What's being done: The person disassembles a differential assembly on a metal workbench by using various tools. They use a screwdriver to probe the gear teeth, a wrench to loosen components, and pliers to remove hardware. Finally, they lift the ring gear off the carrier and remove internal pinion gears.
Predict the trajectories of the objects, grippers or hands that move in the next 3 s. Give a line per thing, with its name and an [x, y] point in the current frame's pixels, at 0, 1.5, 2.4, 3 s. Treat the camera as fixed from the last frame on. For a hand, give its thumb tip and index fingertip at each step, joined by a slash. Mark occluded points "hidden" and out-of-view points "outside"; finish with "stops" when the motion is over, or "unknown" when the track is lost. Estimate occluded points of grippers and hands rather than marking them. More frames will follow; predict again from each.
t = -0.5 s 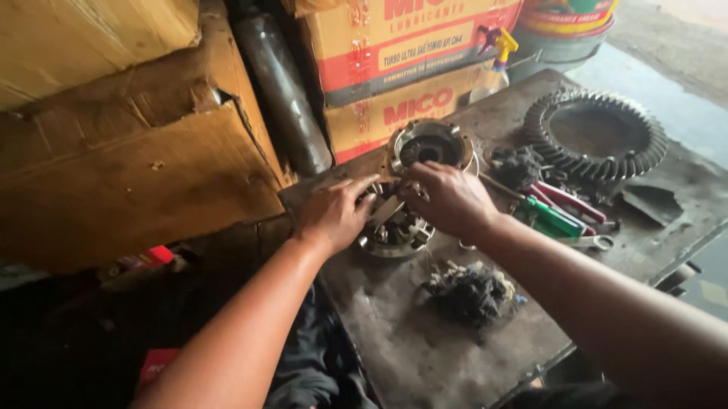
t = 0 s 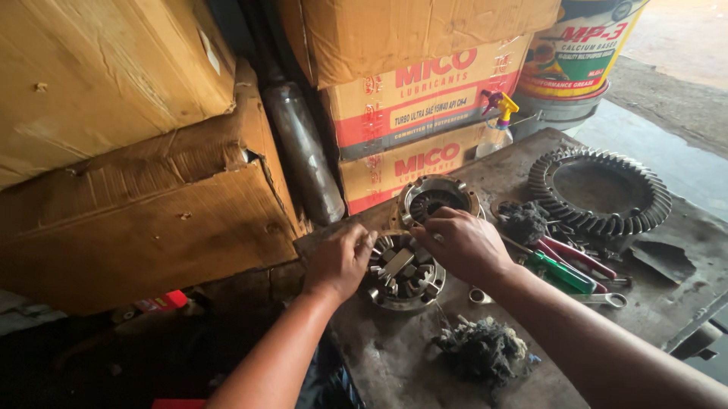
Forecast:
spider cross shaft with pinion gears: [398, 264] [398, 246] stops
left hand: [374, 237]/[368, 240] [386, 235]/[384, 216] [385, 237]/[380, 222] [397, 265]/[374, 217]
right hand: [417, 236]/[425, 237] [401, 230]/[408, 211] [406, 231]/[418, 222] [414, 281]/[418, 252]

